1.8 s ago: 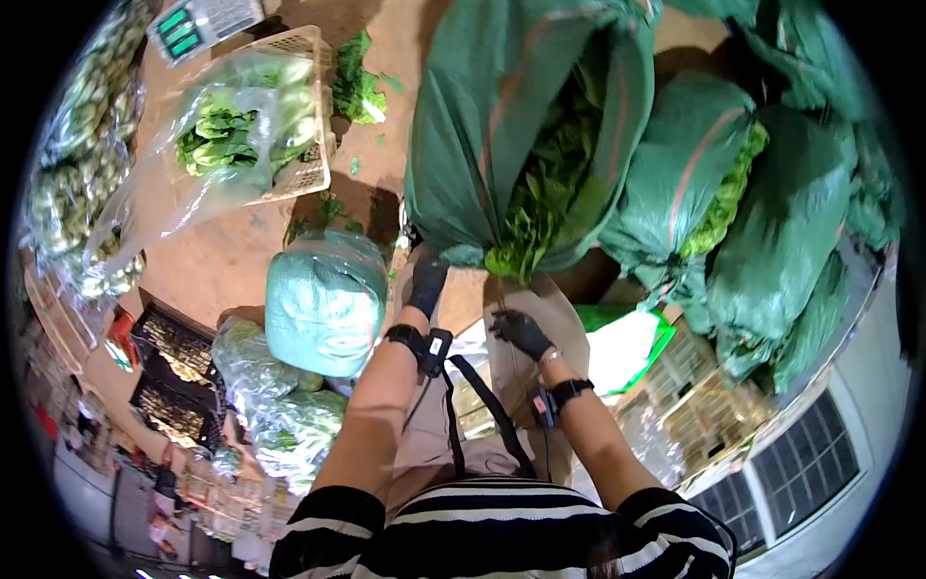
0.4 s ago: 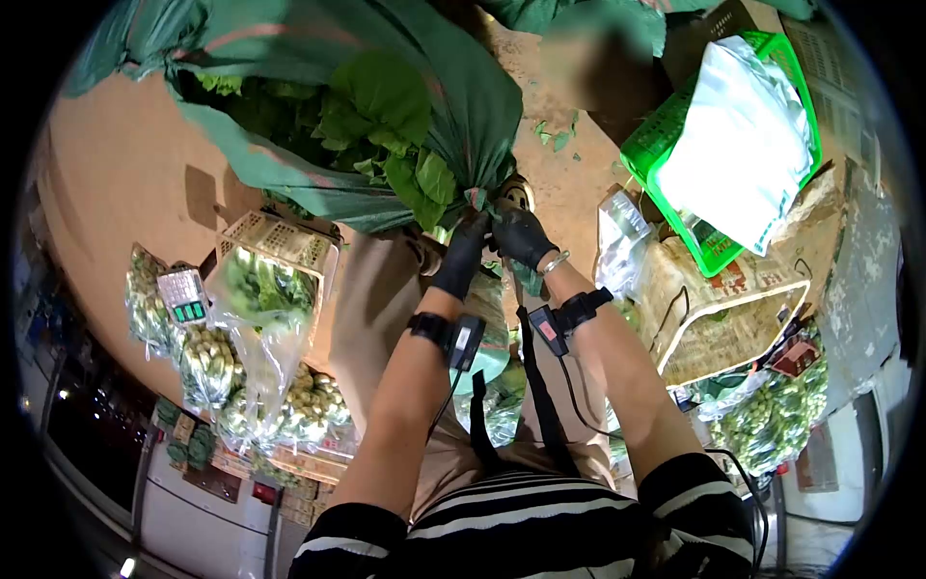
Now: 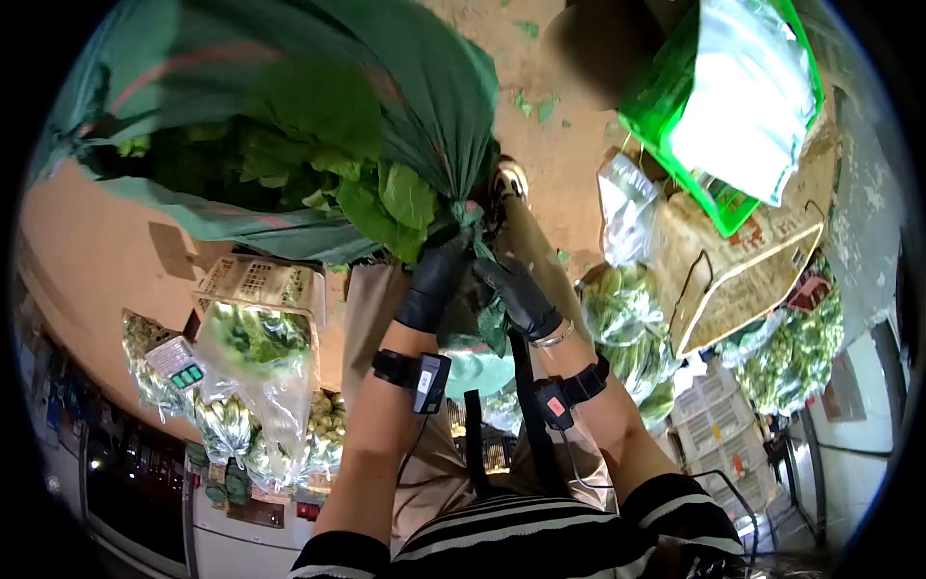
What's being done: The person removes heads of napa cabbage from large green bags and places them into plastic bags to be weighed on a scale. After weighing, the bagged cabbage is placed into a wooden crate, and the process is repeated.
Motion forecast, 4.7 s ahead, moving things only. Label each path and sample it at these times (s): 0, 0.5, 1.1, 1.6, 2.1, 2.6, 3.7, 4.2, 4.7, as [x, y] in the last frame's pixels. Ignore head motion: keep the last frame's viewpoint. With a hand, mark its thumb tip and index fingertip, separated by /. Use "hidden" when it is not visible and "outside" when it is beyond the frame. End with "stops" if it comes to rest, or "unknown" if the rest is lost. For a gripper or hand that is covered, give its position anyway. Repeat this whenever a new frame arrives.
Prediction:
large green woven sack of cabbage: [282, 138] [320, 140] [330, 249] [320, 255] [306, 222] [320, 223] [312, 202] [290, 172] [267, 137]
left hand: [465, 228]/[477, 219] [461, 236]/[471, 225] [480, 273]/[476, 268] [491, 305]/[492, 293] [459, 239]/[453, 215] [448, 219]/[458, 203] [455, 214]/[453, 207] [443, 203]/[445, 191] [464, 160]/[458, 158]
right hand: [479, 260]/[477, 274] [477, 269]/[489, 253] [498, 237]/[503, 223] [477, 255]/[496, 228] [479, 239]/[486, 219] [487, 263]/[491, 253] [460, 218]/[461, 213] [464, 186]/[453, 180] unknown

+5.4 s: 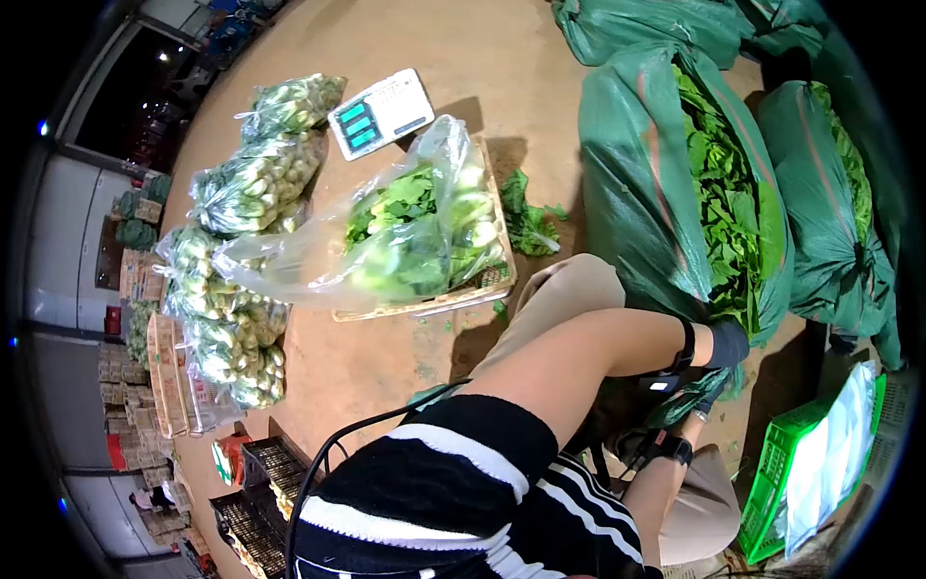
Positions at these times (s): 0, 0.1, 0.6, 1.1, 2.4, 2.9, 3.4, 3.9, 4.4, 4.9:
large green woven sack of cabbage: [687, 195] [689, 194] [714, 227] [729, 246] [728, 231] [724, 236] [729, 247] [707, 229] [739, 274] [732, 282]
left hand: [728, 353]/[727, 349] [729, 356]/[729, 351] [730, 347]/[732, 341] [729, 348]/[733, 342] [731, 347]/[729, 346] [720, 361]/[725, 355] [695, 406]/[714, 411] [696, 376]/[722, 360] [704, 365]/[724, 354] [671, 393]/[679, 364]

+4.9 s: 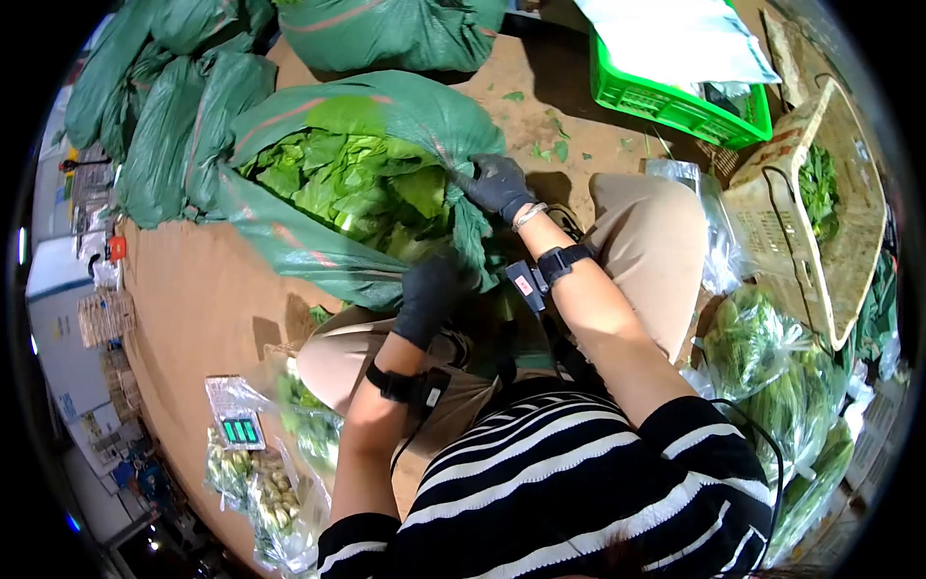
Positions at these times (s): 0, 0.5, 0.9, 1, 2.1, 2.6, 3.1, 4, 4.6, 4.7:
large green woven sack of cabbage: [362, 188] [367, 213] [374, 194] [387, 181] [359, 181] [343, 191] [341, 177] [362, 185] [368, 188] [364, 179]
left hand: [471, 265]/[446, 248] [453, 437]/[446, 415] [430, 356]/[417, 330] [390, 301]/[378, 275] [187, 219]/[186, 223] [222, 200]/[220, 195] [189, 171]/[183, 161] [229, 223]/[235, 221] [283, 315]/[277, 289] [300, 323]/[296, 300]
right hand: [454, 160]/[475, 153] [461, 172]/[477, 146] [498, 106]/[500, 93] [504, 40]/[494, 45] outside [341, 67]/[338, 22] [251, 100]/[246, 97] [280, 82]/[294, 63] [427, 50]/[421, 42] [422, 66]/[406, 48]

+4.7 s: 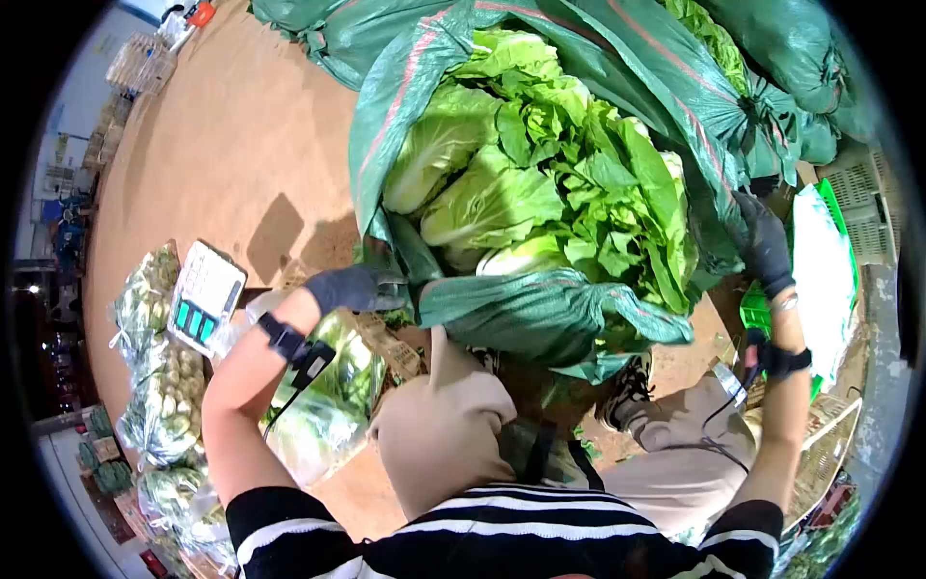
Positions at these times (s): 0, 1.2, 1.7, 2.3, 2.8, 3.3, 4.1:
large green woven sack of cabbage: [538, 195] [544, 213] stops
bunch of napa cabbage heads: [629, 195] [629, 195] [636, 238] [640, 232] [641, 238] [661, 248] [632, 506]
left hand: [395, 309]/[399, 271] [539, 144]/[532, 136] [690, 192]/[688, 144] [703, 193]/[686, 174] [716, 196]/[697, 183] [728, 197]/[710, 181] outside
right hand: [738, 224]/[740, 193] [738, 240]/[726, 238] [743, 259]/[730, 258] [720, 234]/[714, 227] [713, 223]/[701, 208] [726, 253]/[730, 222] [746, 428]/[747, 375]

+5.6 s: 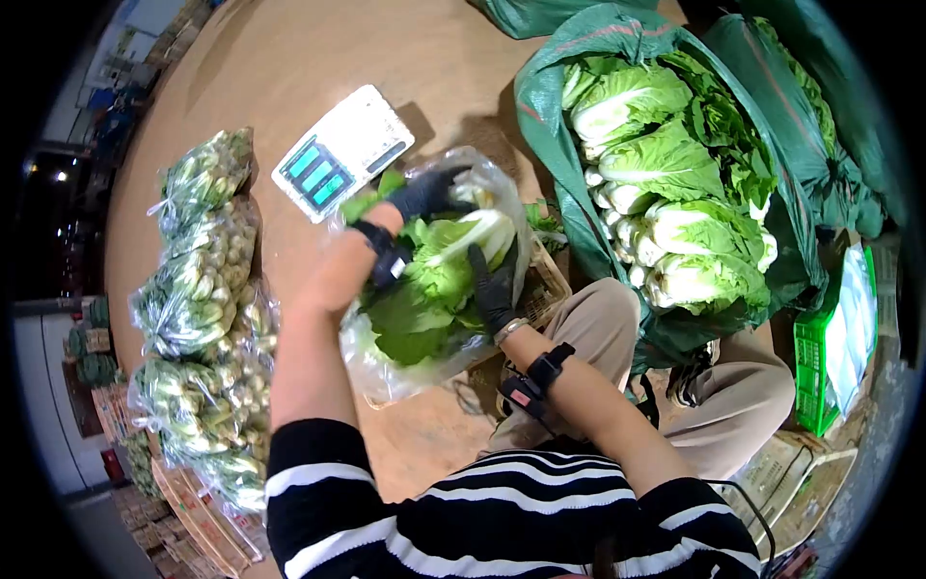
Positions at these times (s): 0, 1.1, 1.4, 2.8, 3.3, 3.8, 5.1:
clear plastic bag: [431, 282] [431, 282] [435, 280] [430, 282] [416, 296] [376, 310] [458, 284]
left hand: [472, 198]/[473, 156] [474, 315]/[483, 248] [467, 296]/[468, 231] [360, 302]/[339, 294] [296, 383]/[298, 372] [200, 462]/[179, 423] [459, 323]/[442, 275]
right hand: [483, 243]/[499, 228] [522, 211]/[548, 189] [552, 214]/[551, 209] [438, 296]/[424, 254] [427, 296]/[416, 251] [409, 292]/[391, 265] [513, 176]/[512, 177]

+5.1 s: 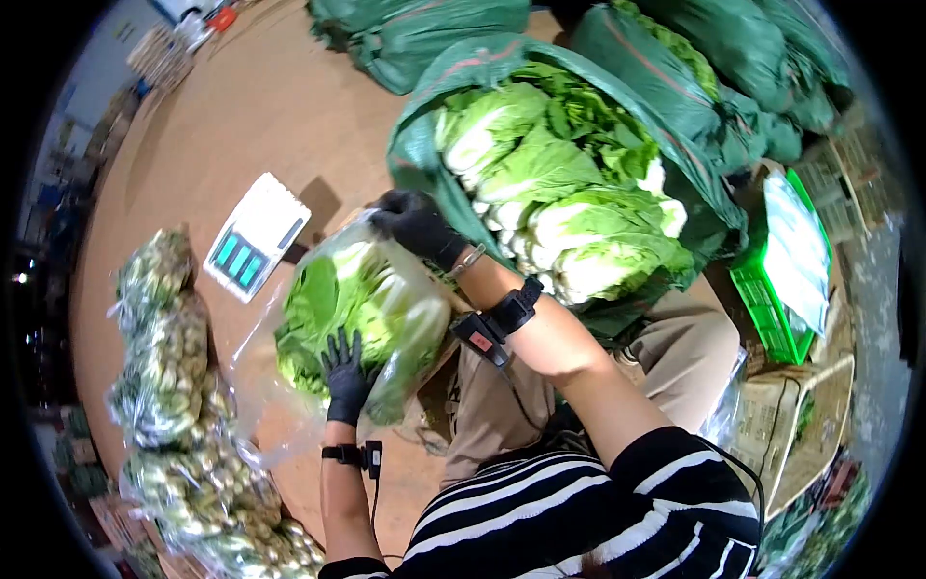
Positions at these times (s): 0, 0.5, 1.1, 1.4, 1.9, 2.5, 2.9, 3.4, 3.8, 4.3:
clear plastic bag: [354, 326] [375, 319] stops
bunch of napa cabbage heads: [605, 243] [605, 243] [615, 245] [612, 239] [605, 243] [612, 241] [619, 240] [513, 214] [308, 315] [318, 360]
left hand: [382, 365]/[355, 326] [417, 338]/[419, 319] [591, 244]/[560, 211] [589, 219]/[566, 216] [570, 210]/[569, 215] [585, 222]/[566, 223] [599, 220]/[585, 224] [374, 353]/[372, 272] [259, 390]/[259, 357] [278, 395]/[277, 368]
right hand: [370, 225]/[374, 225] [547, 233]/[536, 226] [587, 274]/[582, 273] [614, 269]/[600, 265] [611, 270]/[595, 265] [604, 267]/[585, 261] [617, 261]/[597, 255] [482, 355]/[477, 321] [318, 405]/[329, 378] [322, 434]/[323, 432]

